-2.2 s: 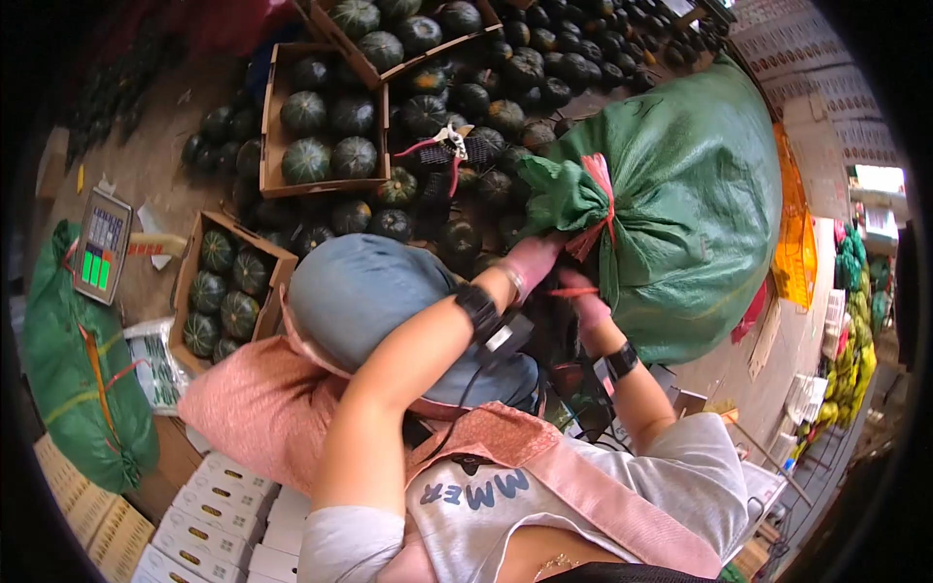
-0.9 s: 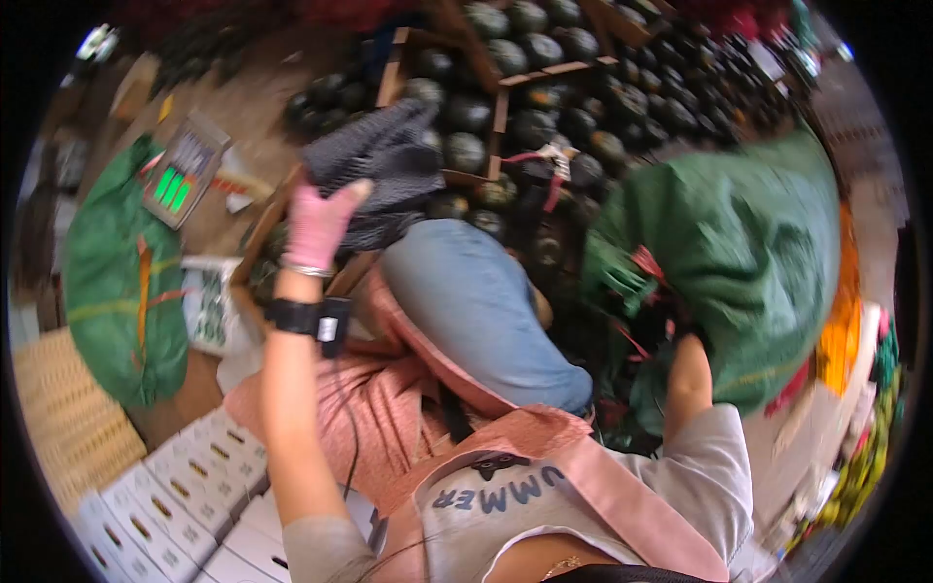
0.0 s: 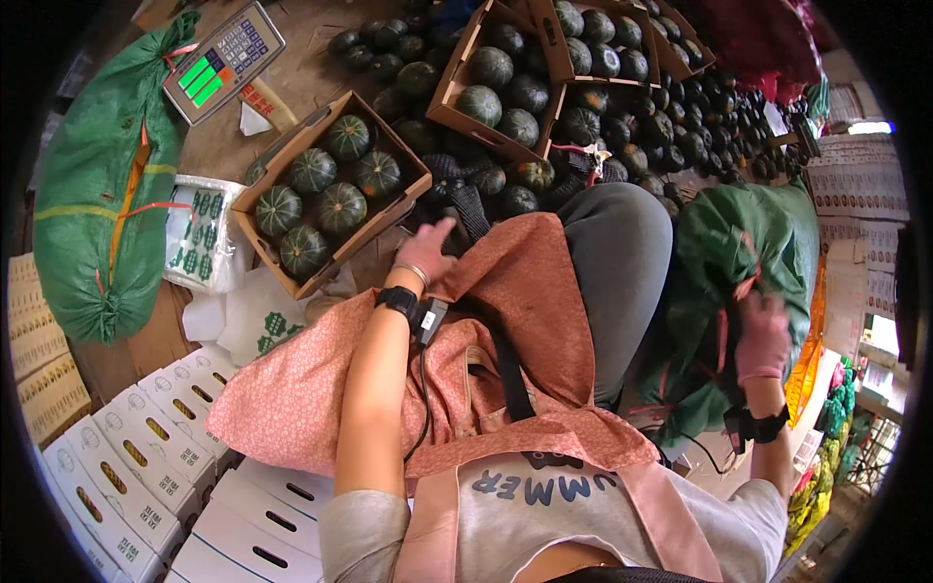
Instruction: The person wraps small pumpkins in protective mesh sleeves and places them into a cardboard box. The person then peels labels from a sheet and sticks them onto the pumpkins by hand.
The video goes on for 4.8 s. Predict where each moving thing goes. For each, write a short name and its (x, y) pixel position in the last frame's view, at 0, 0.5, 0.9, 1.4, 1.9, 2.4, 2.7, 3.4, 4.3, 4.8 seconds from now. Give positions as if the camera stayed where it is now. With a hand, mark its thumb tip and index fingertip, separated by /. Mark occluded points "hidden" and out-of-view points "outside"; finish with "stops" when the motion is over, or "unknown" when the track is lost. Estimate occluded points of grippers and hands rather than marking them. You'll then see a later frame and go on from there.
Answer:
black mesh sleeve: hidden hidden hidden hidden hidden hidden hidden (716, 331) (407, 273) (371, 305)
bunch of black mesh sleeves: (719, 338) (561, 162) (499, 186) stops
left hand: (451, 259)/(449, 221) (467, 276)/(464, 269) (459, 337)/(453, 334) (461, 329)/(457, 328) (487, 327)/(482, 330) (468, 327)/(467, 330) (471, 265)/(455, 257) (470, 384)/(447, 357) (397, 278)/(411, 287) (357, 339)/(348, 327)
right hand: (757, 324)/(752, 296) (585, 171)/(644, 89) (763, 210)/(740, 178) (628, 295)/(651, 301) (653, 297)/(659, 286) (625, 265)/(626, 263) (647, 292)/(654, 271) (725, 325)/(741, 312) (433, 268)/(415, 268) (404, 315)/(389, 283)

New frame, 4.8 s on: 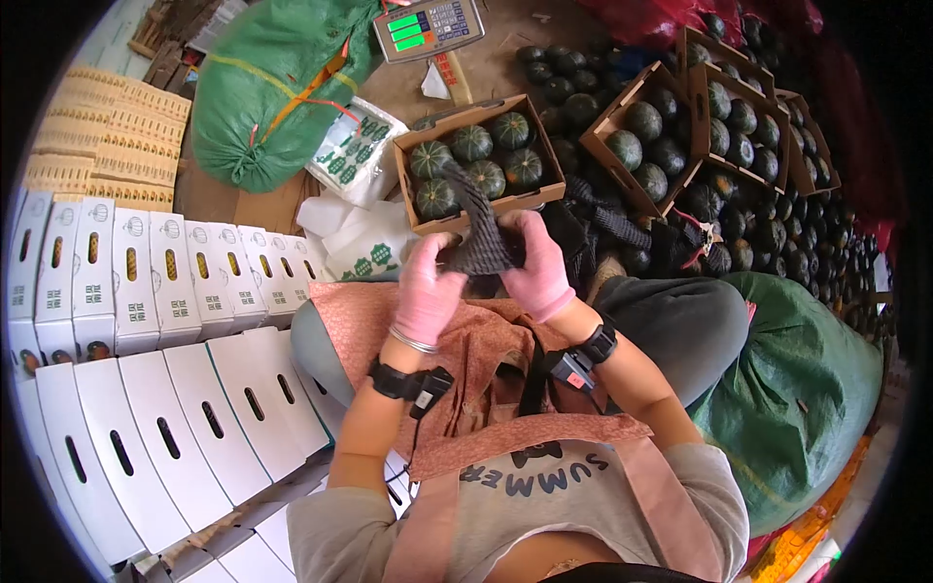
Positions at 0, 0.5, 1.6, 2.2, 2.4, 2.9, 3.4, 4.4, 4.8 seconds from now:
black mesh sleeve: (480, 236) (461, 255) (419, 212) (418, 239) stops
left hand: (455, 260)/(453, 246) (449, 240)/(457, 202) (412, 209)/(418, 205) (404, 238)/(421, 237) (404, 241)/(422, 239) (403, 241)/(421, 241) (413, 245)/(435, 237) (414, 243)/(428, 240) (413, 239)/(426, 240)
right hand: (501, 253)/(501, 222) (480, 281)/(457, 260) (433, 212)/(425, 202) (472, 221)/(492, 202) (468, 209)/(504, 209) (474, 203)/(503, 208) (517, 176)/(527, 173) (546, 172)/(553, 163) (528, 204)/(548, 204)

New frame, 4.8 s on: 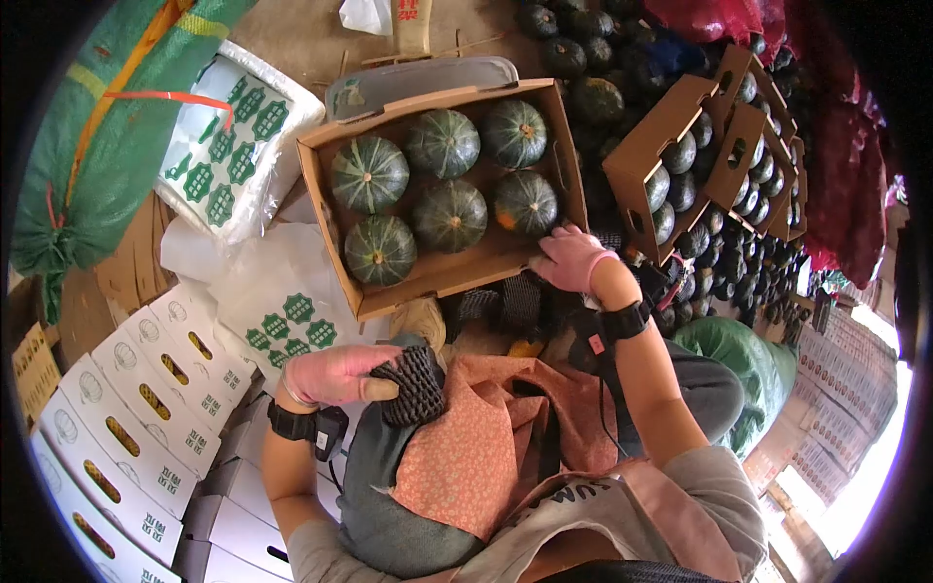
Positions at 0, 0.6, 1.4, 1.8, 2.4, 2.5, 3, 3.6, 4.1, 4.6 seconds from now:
green striped pumpkin: (450, 216) (450, 216) (450, 216) (450, 216) (450, 216) (450, 216) (450, 216) (447, 147) (459, 149) (448, 145)
black mesh sleeve: (411, 385) (406, 386) (399, 383) (422, 365) (425, 383) (419, 364) (462, 227) (446, 131) (457, 136) (446, 147)
left hand: (397, 396)/(410, 379) (389, 400)/(408, 383) (383, 400)/(403, 373) (405, 365)/(430, 341) (406, 373)/(410, 362) (393, 319)/(416, 323) (432, 202)/(437, 187) (401, 104)/(393, 99) (419, 120)/(404, 91) (441, 186)/(425, 104)
right hand: (531, 267)/(549, 257) (524, 242)/(547, 246) (575, 211)/(577, 203) (488, 350)/(469, 285) (472, 386)/(453, 365) (467, 393)/(447, 383) (475, 233)/(467, 211) (485, 99)/(488, 92) (508, 130)/(515, 112) (501, 161)/(490, 112)

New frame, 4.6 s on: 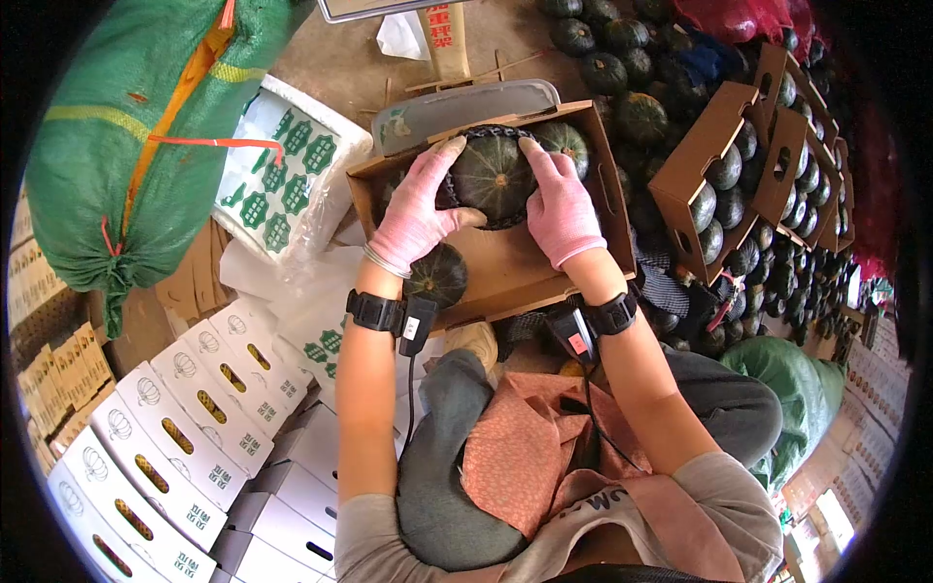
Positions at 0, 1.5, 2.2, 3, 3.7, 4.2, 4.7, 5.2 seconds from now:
green striped pumpkin: (491, 176) (515, 262) (519, 250) stops
green striped pumpkin: (436, 275) (436, 275) (436, 275) (436, 275) (436, 275) (436, 275) (513, 261) (515, 262)
black mesh sleeve: (488, 181) (526, 261) (528, 250) stops
black mesh sleeve: hidden (529, 356) (577, 337) (529, 366) (521, 410) (594, 310) (518, 256) (518, 266)
left hand: (485, 219)/(464, 139) (502, 299)/(508, 232) (567, 375)/(550, 344) (518, 360)/(515, 340) (476, 402)/(493, 386) (571, 285)/(566, 259) (486, 240)/(485, 225) (502, 271)/(487, 222)
right hand: (543, 192)/(529, 143) (540, 375)/(550, 352) (548, 378)/(581, 336) (526, 344)/(526, 309) (560, 413)/(550, 393) (623, 286)/(616, 274) (555, 230)/(551, 218) (566, 256)/(574, 231)

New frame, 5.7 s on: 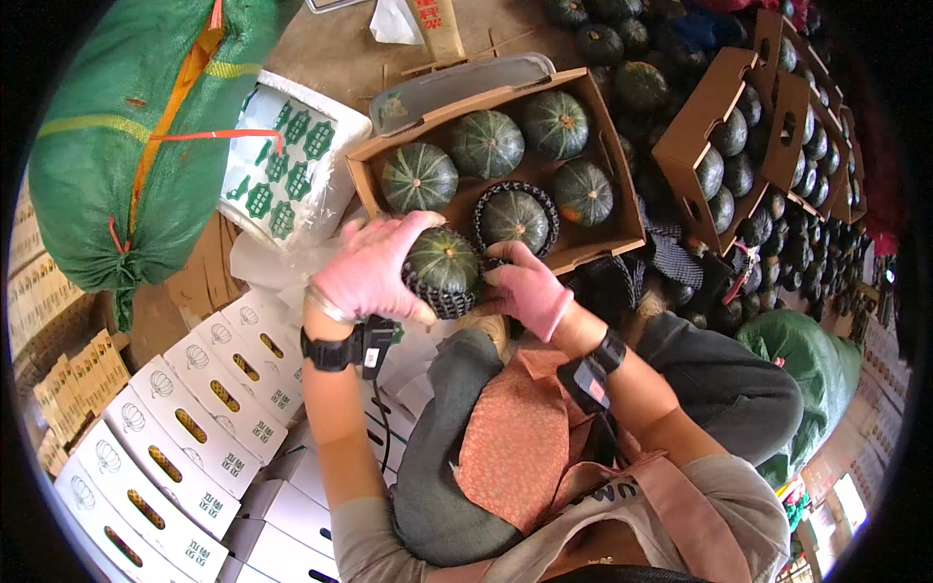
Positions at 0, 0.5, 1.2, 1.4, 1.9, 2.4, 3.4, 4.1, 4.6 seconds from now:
green striped pumpkin: (418, 178) (418, 178) (418, 178) (418, 178) (418, 178) (418, 178) (418, 178) (521, 224) (518, 222)
black mesh sleeve: (442, 281) (426, 257) stops
black mesh sleeve: hidden (585, 287) (567, 311) (546, 332) (551, 345) (531, 354) (510, 234) (520, 221) (518, 222)
left hand: (424, 313)/(438, 221) (451, 221)/(415, 157) (566, 362)/(544, 329) (556, 345)/(549, 328) (488, 335)/(511, 309) (515, 374)/(516, 346) (475, 213)/(471, 200) (465, 181)/(457, 168) (505, 274)/(485, 180)
right hand: (488, 275)/(482, 253) (591, 285)/(602, 290) (570, 334)/(587, 319) (540, 402)/(553, 344) (609, 357)/(593, 334) (521, 342)/(526, 321) (554, 218)/(558, 208) (562, 171)/(570, 169) (573, 217)/(558, 183)

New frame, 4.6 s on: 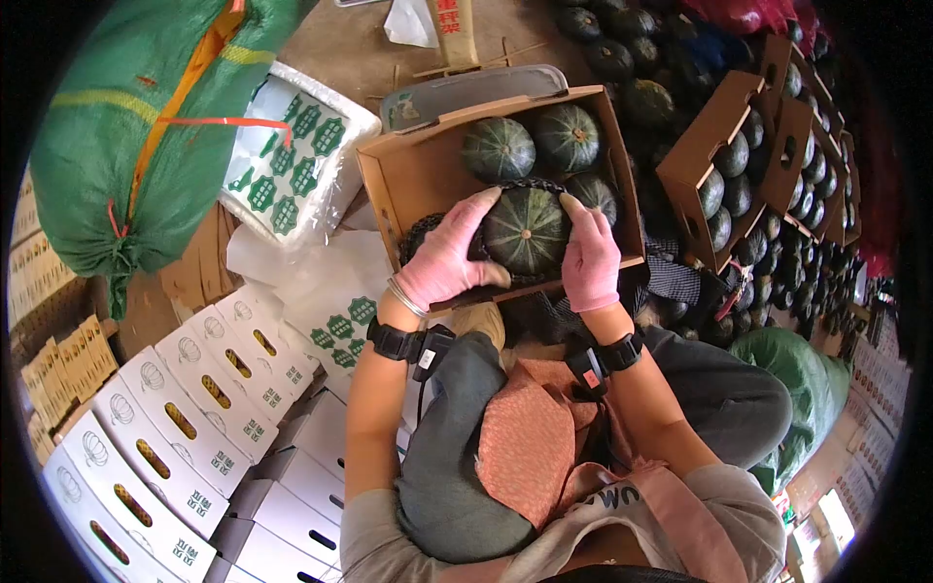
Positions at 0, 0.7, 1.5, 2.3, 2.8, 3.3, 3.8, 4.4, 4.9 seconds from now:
green striped pumpkin: (526, 232) (418, 174) (423, 188) stops
black mesh sleeve: (526, 232) (424, 173) (424, 186) stops
black mesh sleeve: hidden hidden hidden (543, 325) (544, 505) (599, 478) (649, 451) (618, 534) (576, 536)
left hand: (511, 282)/(497, 189) (381, 196)/(414, 139) (395, 213)/(406, 161) (308, 338)/(298, 314) (443, 447)/(436, 433) (574, 481)/(563, 450) (615, 478)/(616, 483) (597, 544)/(606, 520) (556, 550)/(566, 531)
right hand: (579, 230)/(567, 195) (456, 213)/(464, 169) (465, 220)/(455, 173) (555, 329)/(571, 311) (575, 491)/(580, 484) (594, 506)/(601, 518) (646, 455)/(671, 434) (635, 532)/(621, 535) (599, 515)/(601, 516)

